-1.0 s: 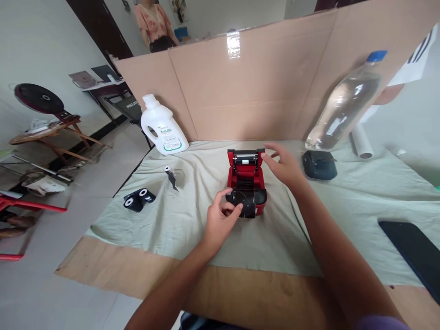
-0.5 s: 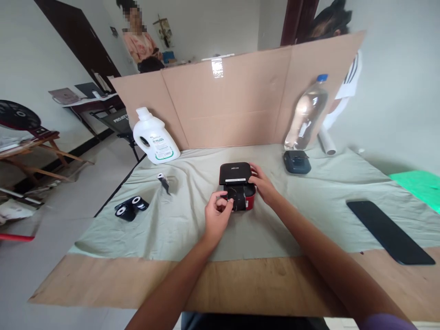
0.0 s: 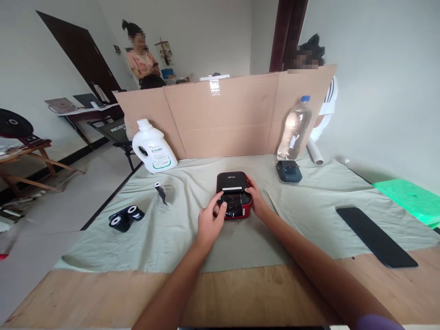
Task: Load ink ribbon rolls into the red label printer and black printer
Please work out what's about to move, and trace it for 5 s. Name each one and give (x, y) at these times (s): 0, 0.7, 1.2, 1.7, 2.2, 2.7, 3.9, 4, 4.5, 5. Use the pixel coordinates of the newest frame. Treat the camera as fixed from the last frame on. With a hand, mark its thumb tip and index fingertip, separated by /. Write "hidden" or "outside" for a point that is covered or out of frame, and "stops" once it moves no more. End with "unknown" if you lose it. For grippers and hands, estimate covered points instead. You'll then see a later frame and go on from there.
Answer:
red label printer with black lid: (234, 195) (234, 194) (185, 162) (179, 168) stops
small black printer: (289, 171) (289, 171) (289, 171) (289, 171) (289, 171) (289, 171) (244, 210) stops
left hand: (224, 203)/(223, 194) (223, 200)/(219, 187) (169, 159)/(176, 162) (164, 165)/(166, 167) (159, 185)/(159, 182) (160, 192)/(157, 188) (225, 199)/(228, 195) (225, 201)/(229, 195) (220, 212)/(230, 201) (219, 212)/(230, 202)
right hand: (245, 189)/(243, 175) (248, 193)/(244, 185) (181, 167)/(187, 151) (182, 170)/(186, 159) (256, 188)/(256, 182) (259, 183)/(260, 178) (227, 213)/(247, 195) stops

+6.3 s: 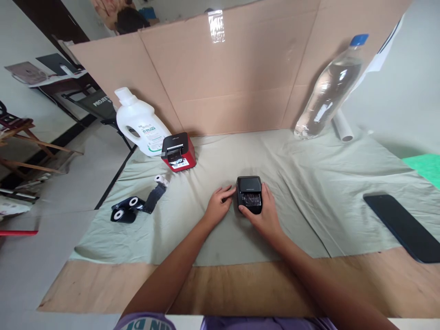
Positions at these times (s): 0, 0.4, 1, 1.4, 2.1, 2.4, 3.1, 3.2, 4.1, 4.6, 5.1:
black ink ribbon roll with white core: (160, 183) (160, 183) (160, 183) (160, 183) (160, 182) (160, 181) (242, 185) (243, 185) (249, 184) (247, 184) (249, 187)
black ink ribbon roll with crinkled tail: hidden hidden (250, 187) (251, 184) (178, 191) stops
left hand: (230, 198)/(239, 187) (232, 197)/(235, 178) (239, 179)/(243, 176) (250, 182)/(257, 177) (174, 182)/(168, 173) (161, 179)/(157, 174) (248, 202)/(257, 190) (249, 200)/(254, 187) (248, 203)/(241, 183) (252, 209)/(250, 193) (248, 215)/(259, 203)

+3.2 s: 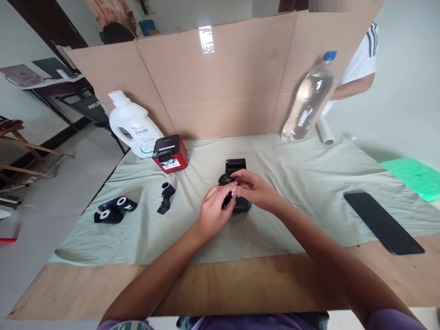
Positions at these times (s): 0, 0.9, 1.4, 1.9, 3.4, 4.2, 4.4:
small black printer: (239, 196) (237, 195) (237, 194) (237, 193) (237, 196) (302, 151) (300, 153)
black ink ribbon roll with white core: (227, 182) (236, 183) (234, 183) (236, 186) hidden hidden hidden
left hand: (234, 196)/(237, 183) (235, 201)/(228, 182) (239, 207)/(237, 192) (235, 213)/(245, 201) (234, 212)/(235, 190) (303, 167)/(299, 148) (298, 168)/(297, 147)
right hand: (232, 189)/(231, 179) (242, 182)/(235, 180) (241, 181)/(235, 179) (243, 170)/(240, 162) (240, 188)/(241, 180) (319, 143)/(306, 147) (315, 145)/(305, 147)

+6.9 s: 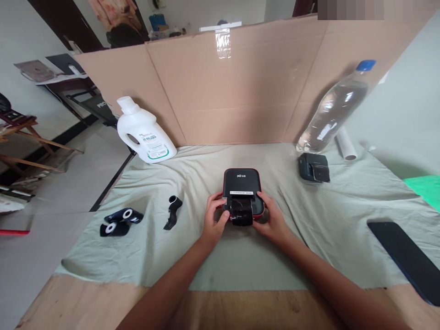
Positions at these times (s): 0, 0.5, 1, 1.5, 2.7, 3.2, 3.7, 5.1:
black ink ribbon roll with crinkled tail: (175, 204) (175, 204) (175, 204) (175, 204) (175, 204) (175, 204) hidden (238, 200)
black ink ribbon roll with white core: hidden hidden hidden (241, 208) (172, 167) (162, 182) stops
right hand: (251, 218)/(256, 192) (251, 217)/(256, 191) (250, 217)/(264, 187) (258, 216)/(260, 190) (167, 169)/(167, 166) (151, 177)/(164, 171) unknown

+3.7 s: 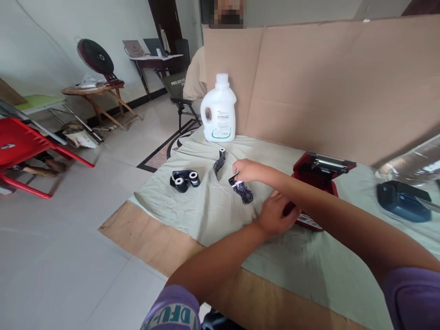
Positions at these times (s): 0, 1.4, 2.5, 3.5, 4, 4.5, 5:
red label printer with black lid: (316, 192) (338, 193) (327, 198) (327, 198) (328, 199) (324, 199) (315, 199)
black ink ribbon roll with crinkled tail: hidden (331, 200) (328, 194) (318, 192) (327, 199) hidden hidden
left hand: (299, 209)/(299, 207) (332, 213)/(321, 194) (315, 203)/(325, 203) (323, 205)/(328, 204) (326, 208)/(331, 207) (318, 197)/(323, 193) (301, 190)/(296, 178)

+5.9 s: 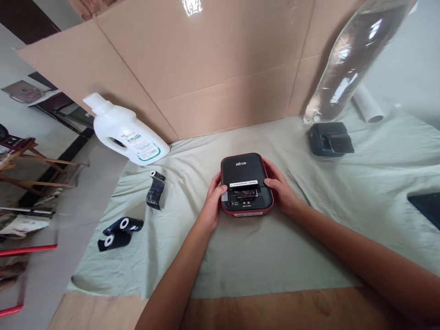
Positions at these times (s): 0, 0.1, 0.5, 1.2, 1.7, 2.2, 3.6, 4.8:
red label printer with black lid: (245, 184) (246, 184) (245, 185) (245, 186) (246, 187) (246, 186) hidden (146, 171)
black ink ribbon roll with white core: (157, 182) (157, 182) (157, 182) (157, 182) (157, 182) (153, 180) (141, 235) (141, 235)
left hand: (226, 185)/(225, 170) (226, 185)/(225, 171) (227, 186)/(226, 171) (225, 187)/(226, 172) (225, 189)/(227, 173) (160, 178)/(148, 169) (174, 222)/(171, 210) (125, 173)/(124, 164)

